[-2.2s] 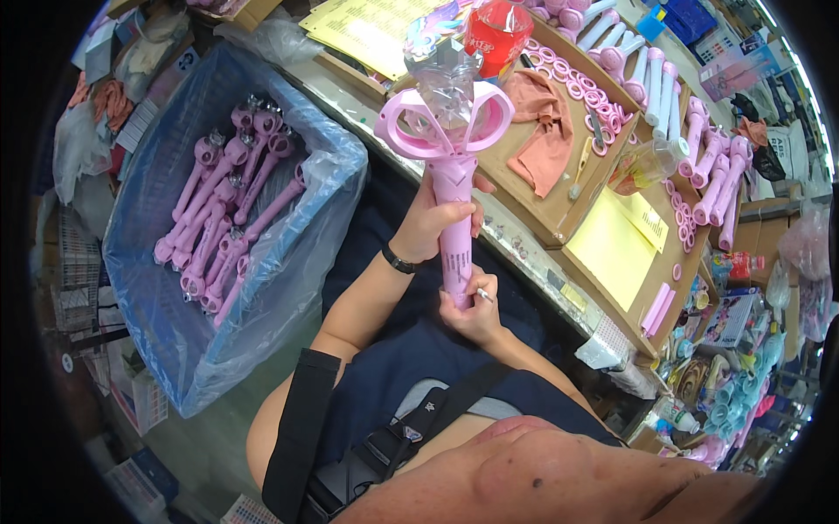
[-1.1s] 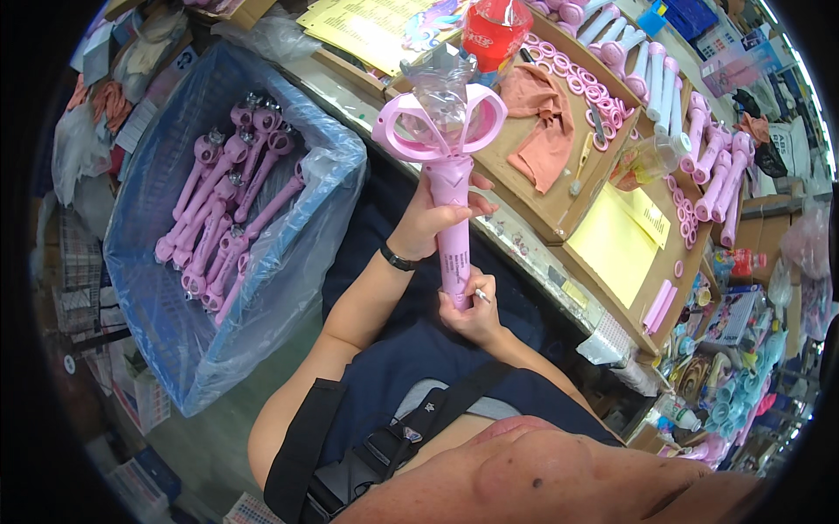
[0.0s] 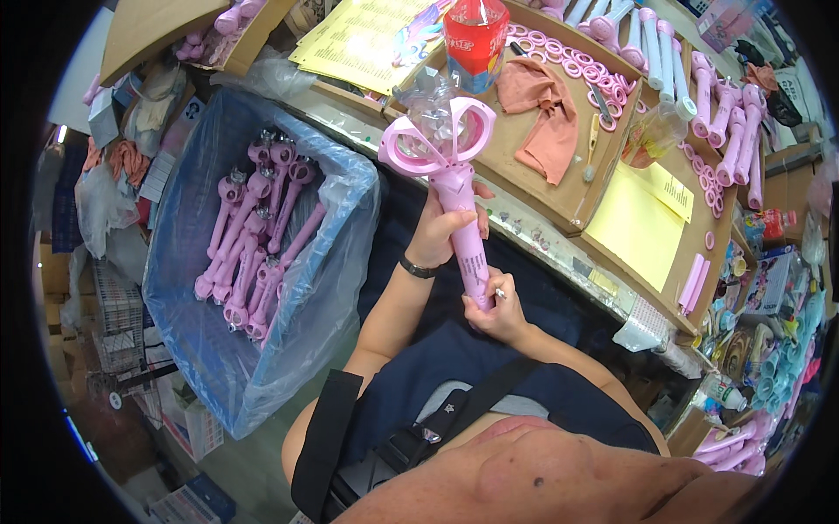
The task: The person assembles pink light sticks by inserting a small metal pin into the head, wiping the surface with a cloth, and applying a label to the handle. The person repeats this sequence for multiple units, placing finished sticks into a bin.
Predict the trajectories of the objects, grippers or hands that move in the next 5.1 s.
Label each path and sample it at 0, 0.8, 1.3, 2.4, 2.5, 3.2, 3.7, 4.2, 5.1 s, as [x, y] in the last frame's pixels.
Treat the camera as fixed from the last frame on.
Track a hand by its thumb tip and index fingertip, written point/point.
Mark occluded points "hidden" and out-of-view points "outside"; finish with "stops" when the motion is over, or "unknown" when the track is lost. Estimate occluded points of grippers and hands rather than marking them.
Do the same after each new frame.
pink light stick with silver crown: [456, 196] [449, 182] [442, 191] [435, 203] [433, 204] [440, 192] [441, 187] [444, 190] [445, 203]
thin metal pin tool: [499, 293] [493, 286] [486, 290] [479, 196] [481, 196] [498, 194] [492, 197] [493, 203] [485, 204]
left hand: [469, 214]/[465, 170] [421, 157]/[383, 135] [413, 156]/[379, 139] [386, 169]/[439, 147] [386, 169]/[439, 148] [439, 188]/[430, 154] [456, 201]/[425, 151] [455, 211]/[425, 160] [455, 203]/[441, 175]
right hand: [463, 300]/[489, 288] [490, 277]/[504, 271] [494, 281]/[501, 274] [476, 203]/[484, 194] [478, 202]/[487, 195] [492, 200]/[494, 196] [493, 208]/[496, 199] [497, 214]/[498, 203] [491, 217]/[494, 206]

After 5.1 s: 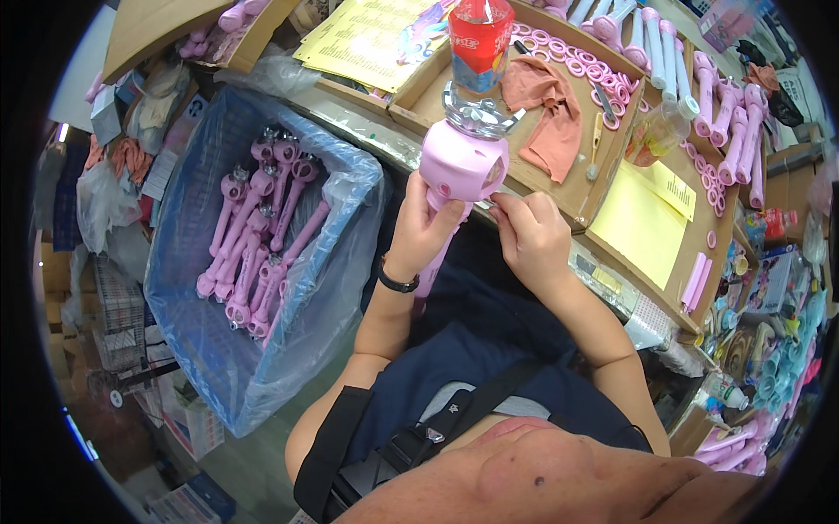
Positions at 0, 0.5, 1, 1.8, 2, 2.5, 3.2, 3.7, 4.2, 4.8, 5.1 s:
pink light stick with silver crown: [451, 199] [450, 204] [446, 205] [446, 208] [447, 209] [443, 204] [451, 170] [441, 181] [452, 180] [445, 184] [449, 186]
thin metal pin tool: [490, 200] [489, 195] [482, 197] [480, 201] [484, 200] [480, 193] [494, 268] [496, 279] stops
left hand: [461, 199]/[447, 172] [434, 184]/[448, 175] [434, 184]/[439, 180] [429, 185]/[440, 180] [430, 186]/[440, 178] [418, 178]/[441, 174] [462, 179]/[455, 149] [381, 165]/[441, 124] [443, 182]/[453, 143] [454, 196]/[447, 158] [460, 199]/[452, 160]
right hand: [496, 213]/[500, 202] [495, 204]/[496, 195] [489, 205]/[489, 195] [489, 211]/[496, 204] [489, 210]/[494, 200] [497, 204]/[500, 195] [458, 275]/[488, 261] [458, 286]/[490, 274] stops

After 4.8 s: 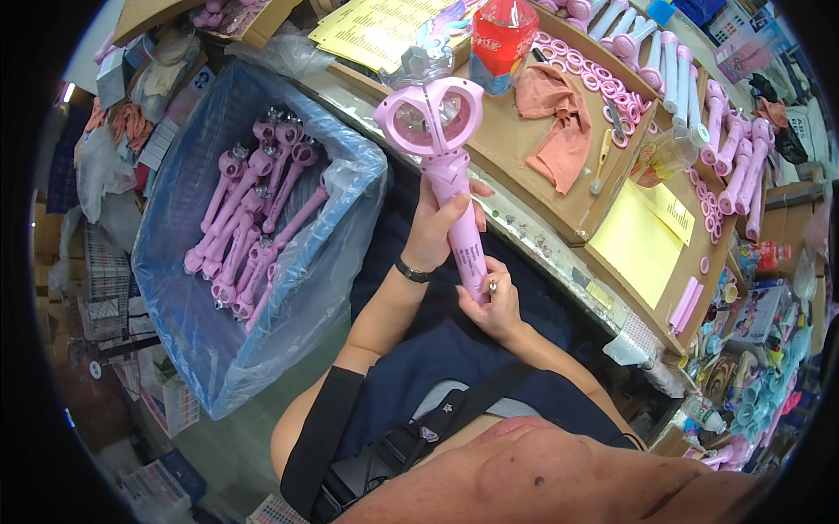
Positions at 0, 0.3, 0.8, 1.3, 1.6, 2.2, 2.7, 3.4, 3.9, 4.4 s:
pink light stick with silver crown: [450, 183] [454, 186] [455, 183] [428, 191] [466, 169] [465, 169] [530, 159] [734, 125] hidden hidden
pink light stick with silver crown: [303, 216] [303, 216] [303, 216] [303, 216] [303, 216] [303, 216] [303, 216] [303, 216] [303, 216] [324, 213]
thin metal pin tool: [492, 287] [493, 287] [498, 290] [503, 289] [516, 286] [508, 287] [565, 295] hidden hidden hidden
left hand: [459, 196]/[455, 158] [465, 200]/[460, 160] [464, 195]/[462, 148] [350, 158]/[436, 120] [419, 138]/[389, 109] [408, 130]/[373, 110] [457, 123]/[458, 69] [355, 253]/[360, 243] [265, 220]/[274, 219] [305, 229]/[305, 228]
right hand: [455, 291]/[487, 282] [455, 292]/[487, 282] [459, 293]/[490, 285] [463, 311]/[493, 292] [492, 285]/[515, 279] [506, 278]/[522, 276] [552, 279]/[571, 276] [723, 127]/[727, 132] [742, 142]/[750, 146] [712, 321]/[720, 318]

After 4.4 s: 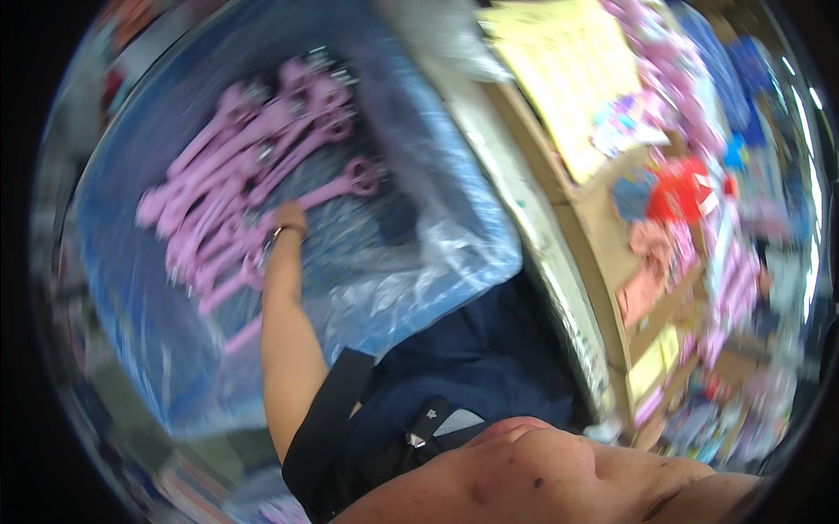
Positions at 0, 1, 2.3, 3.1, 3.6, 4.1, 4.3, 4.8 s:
pink light stick with silver crown: [321, 195] [236, 263] [590, 309] [602, 302] [597, 301] [619, 327] [616, 333] [619, 274]
salmon wiping cloth: [649, 266] [653, 255] [641, 313] [643, 311] [632, 307] [586, 350] [623, 360] [540, 372]
left hand: [296, 210]/[295, 207] [256, 354]/[232, 320] [582, 343]/[587, 340] [587, 344]/[594, 340] [552, 388]/[559, 351] [555, 420]/[570, 384] [545, 411]/[561, 381] [536, 340]/[540, 298]
right hand: [655, 415]/[660, 412] [635, 297]/[644, 288] [545, 339]/[545, 335] [554, 329]/[560, 317] [636, 332]/[643, 312] [609, 355]/[599, 321] [637, 350]/[622, 333] [534, 368]/[560, 339]

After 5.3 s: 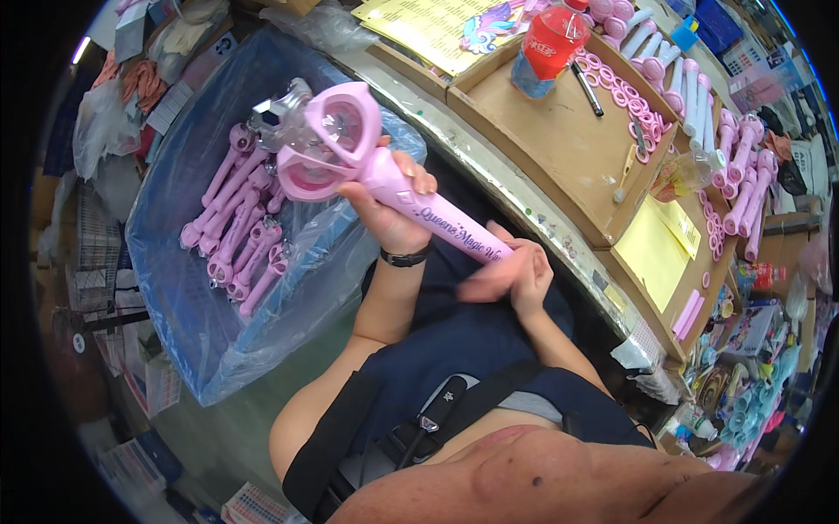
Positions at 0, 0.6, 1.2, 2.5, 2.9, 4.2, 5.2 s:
pink light stick with silver crown: [400, 194] [455, 200] [488, 222] [488, 244] [485, 234] [488, 150] [510, 184]
salmon wiping cloth: [505, 272] [562, 209] [550, 188] [563, 220] [513, 268] [591, 158] [591, 158]
left hand: [329, 197]/[383, 132] [480, 190]/[462, 159] [511, 239]/[482, 192] [500, 236]/[494, 202] [473, 207]/[489, 180] [506, 168]/[499, 128] [451, 114]/[458, 89]
right hand: [512, 252]/[500, 246] [533, 201]/[537, 186] [514, 183]/[520, 162] [542, 186]/[532, 167] [528, 201]/[575, 181] [471, 264]/[490, 240] [524, 308]/[492, 276]

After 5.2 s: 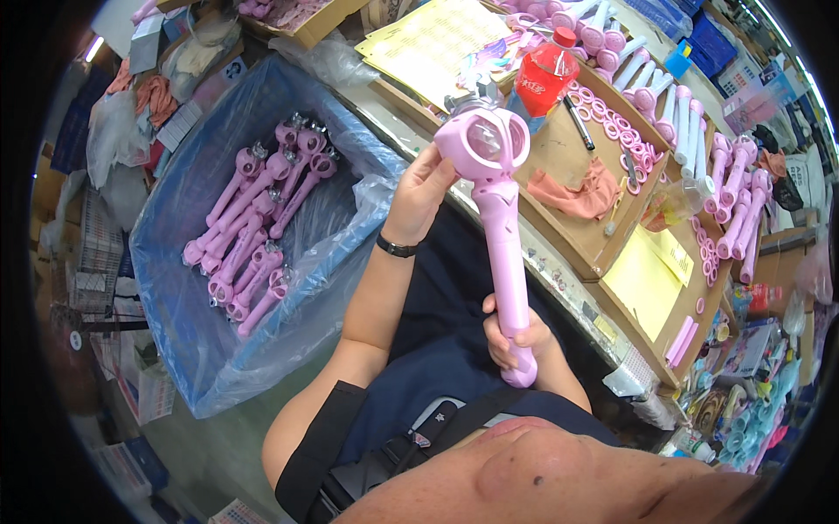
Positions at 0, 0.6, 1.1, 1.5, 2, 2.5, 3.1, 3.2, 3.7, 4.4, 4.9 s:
pink light stick with silver crown: [498, 220] [476, 217] [463, 231] [460, 228] [446, 221] [434, 202] [449, 214] [450, 217] [456, 221] [464, 226] [470, 231]
yellow label backing strip: [671, 254] [671, 254] [671, 254] [671, 254] [660, 241] [669, 254] stops
clear printed label: hidden hidden hidden hidden hidden hidden hidden [589, 277] [576, 265] [557, 269] [549, 243]
left hand: [443, 153]/[451, 128] [453, 160]/[423, 131] [401, 194]/[476, 176] [389, 191]/[435, 168] [353, 204]/[389, 156] [359, 219]/[367, 167] [379, 239]/[390, 179] [382, 242]/[393, 182] unknown
right hand: [511, 338]/[481, 307] [484, 315]/[508, 270] [497, 319]/[487, 296] [678, 255]/[684, 249] [667, 252]/[675, 239] [690, 268]/[690, 262] [643, 287]/[648, 290] [588, 293]/[599, 292] [573, 291]/[573, 296] [579, 258]/[581, 255] [571, 241]/[574, 236]

